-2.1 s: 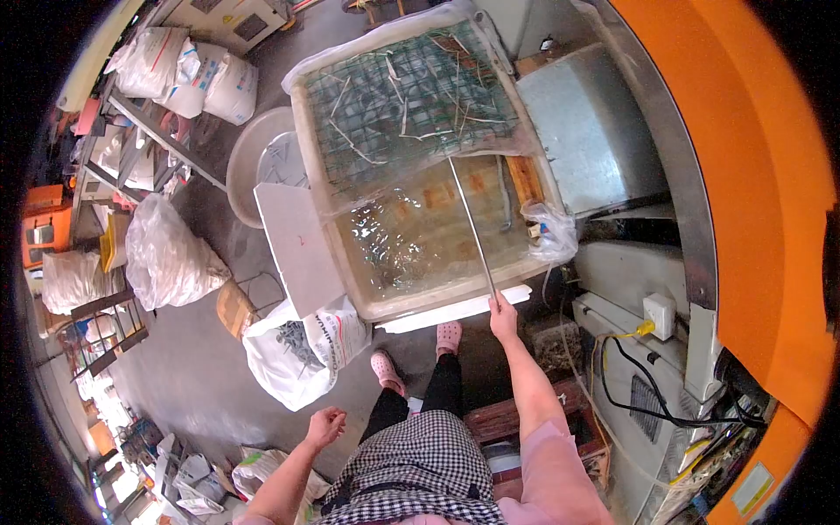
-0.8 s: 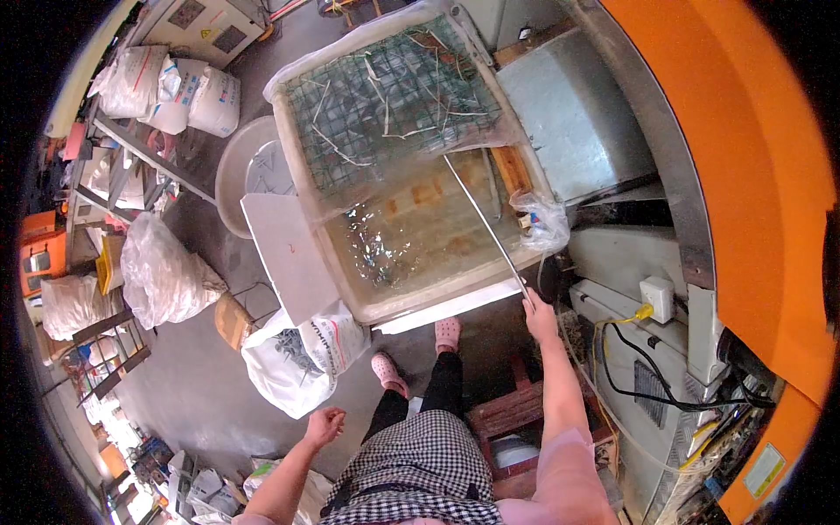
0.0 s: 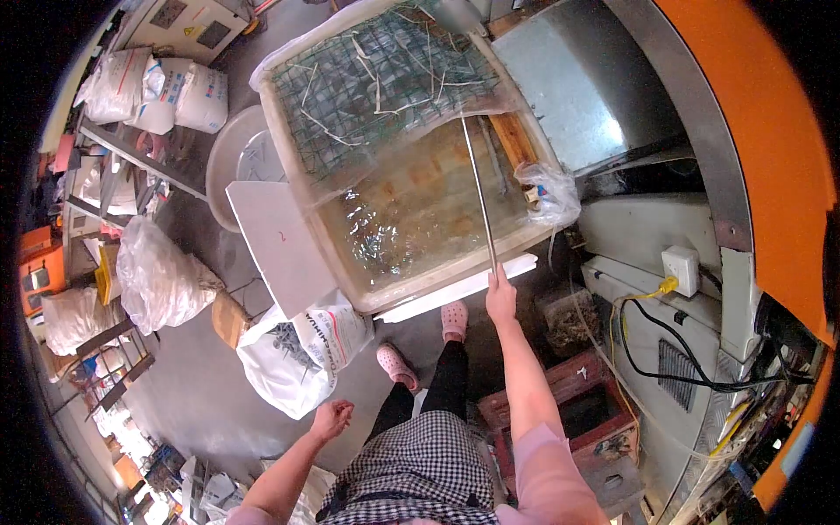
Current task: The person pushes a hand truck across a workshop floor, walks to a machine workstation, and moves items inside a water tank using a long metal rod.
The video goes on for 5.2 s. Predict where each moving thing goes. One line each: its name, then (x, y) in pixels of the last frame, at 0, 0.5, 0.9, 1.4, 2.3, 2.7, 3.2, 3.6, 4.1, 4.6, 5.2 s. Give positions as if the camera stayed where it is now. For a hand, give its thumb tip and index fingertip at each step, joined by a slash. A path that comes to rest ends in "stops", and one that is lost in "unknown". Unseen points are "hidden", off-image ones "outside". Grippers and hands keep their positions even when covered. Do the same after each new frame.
long metal rod: (479, 197) (470, 164) (480, 183) (481, 166) (457, 215) (470, 211) (467, 203) (477, 197) (478, 186) (463, 194) (453, 283)
left hand: (350, 408)/(351, 409) (342, 408)/(344, 408) (342, 413)/(344, 412) (351, 411)/(352, 409) (336, 420)/(337, 418) (340, 417)/(343, 416) (342, 410)/(343, 409) (343, 408)/(344, 407) (344, 403)/(346, 402) (342, 407)/(342, 405) (315, 431)/(317, 429)
right hand: (491, 276)/(499, 266) (478, 218)/(482, 214) (497, 251)/(502, 242) (495, 221)/(499, 213) (498, 298)/(501, 286) (504, 291)/(509, 279) (494, 280)/(499, 266) (495, 283)/(502, 270) (490, 267)/(498, 256) (461, 275)/(470, 266) (513, 390)/(519, 370)

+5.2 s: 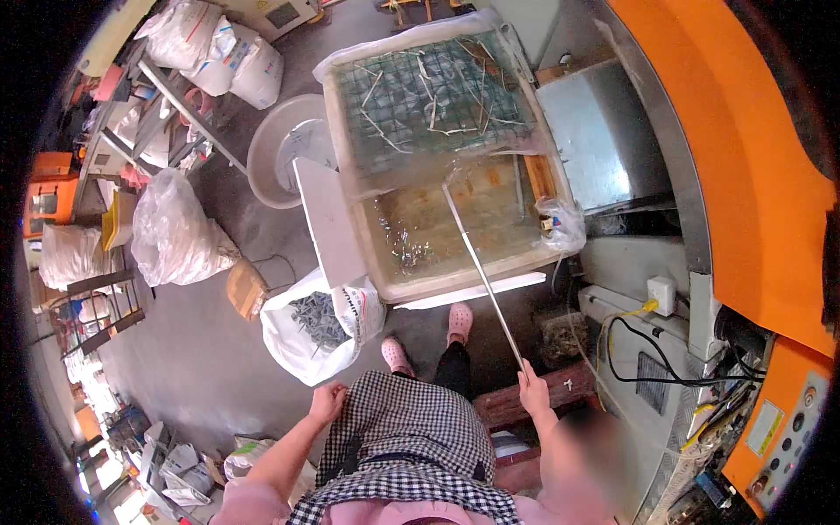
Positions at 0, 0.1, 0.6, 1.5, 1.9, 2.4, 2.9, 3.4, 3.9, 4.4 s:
long metal rod: (484, 278) (469, 278) (434, 238) (435, 231) (433, 223) (440, 247) (517, 336) (510, 327) (502, 250) (503, 202)
gray molded plastic part with curved stem: hidden hidden hidden (437, 205) (437, 205) (437, 205) (413, 350) (411, 314) (459, 173) hidden
left hand: (344, 390)/(344, 388) (341, 393)/(341, 392) (335, 404)/(337, 403) (342, 407)/(344, 404) (336, 406)/(338, 404) (337, 412)/(339, 410) (330, 407)/(331, 404) (322, 408)/(324, 405) (337, 403)/(339, 400) (355, 393)/(356, 391)
right hand: (521, 371)/(527, 356) (515, 365)/(519, 351) (467, 296)/(470, 287) (469, 290)/(472, 279) (462, 276)/(465, 267) (480, 319)/(483, 308) (562, 429)/(567, 415) (543, 407)/(549, 395) (527, 327)/(531, 318) (518, 256)/(522, 251)

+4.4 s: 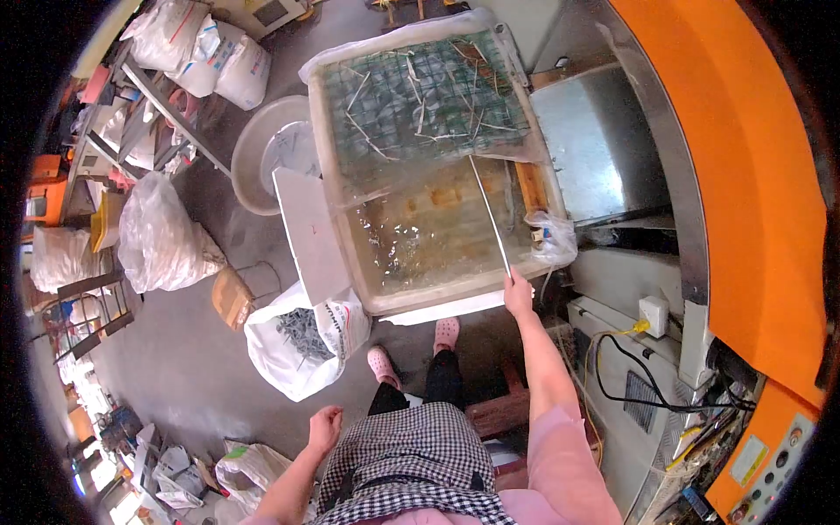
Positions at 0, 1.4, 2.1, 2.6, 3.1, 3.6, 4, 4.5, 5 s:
long metal rod: (492, 218) (445, 233) (442, 231) (437, 215) (449, 241) (416, 231) (419, 224) (438, 225) (441, 226)
right hand: (506, 276)/(511, 269) (481, 290)/(484, 279) (474, 293)/(477, 285) (455, 265)/(458, 257) (490, 310)/(493, 298) (455, 279)/(457, 267) (445, 264)/(448, 254) (463, 279)/(467, 269) (466, 283)/(469, 270)

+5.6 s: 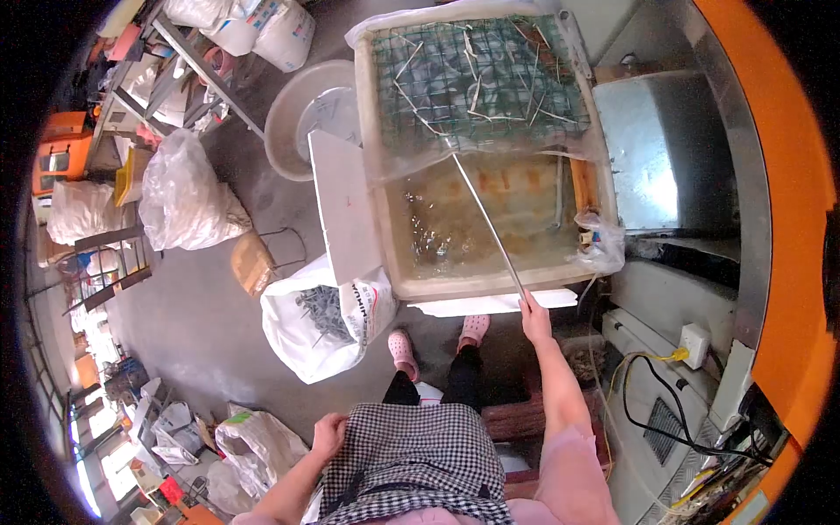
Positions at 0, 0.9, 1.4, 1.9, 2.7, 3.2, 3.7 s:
long metal rod: (491, 226) (488, 229) (502, 224) (516, 247) (524, 263) (442, 331) (392, 381)
left hand: (343, 423)/(345, 420) (345, 418)/(347, 415) (348, 418)/(350, 415) (341, 417)/(344, 414) (338, 421)/(338, 415) (287, 417)/(288, 416) (274, 421)/(274, 423)
right hand: (522, 304)/(526, 292) (514, 309)/(519, 295) (518, 297)/(522, 286) (531, 339)/(536, 328) (518, 352)/(519, 347) (432, 379)/(433, 384) (382, 396)/(380, 404)

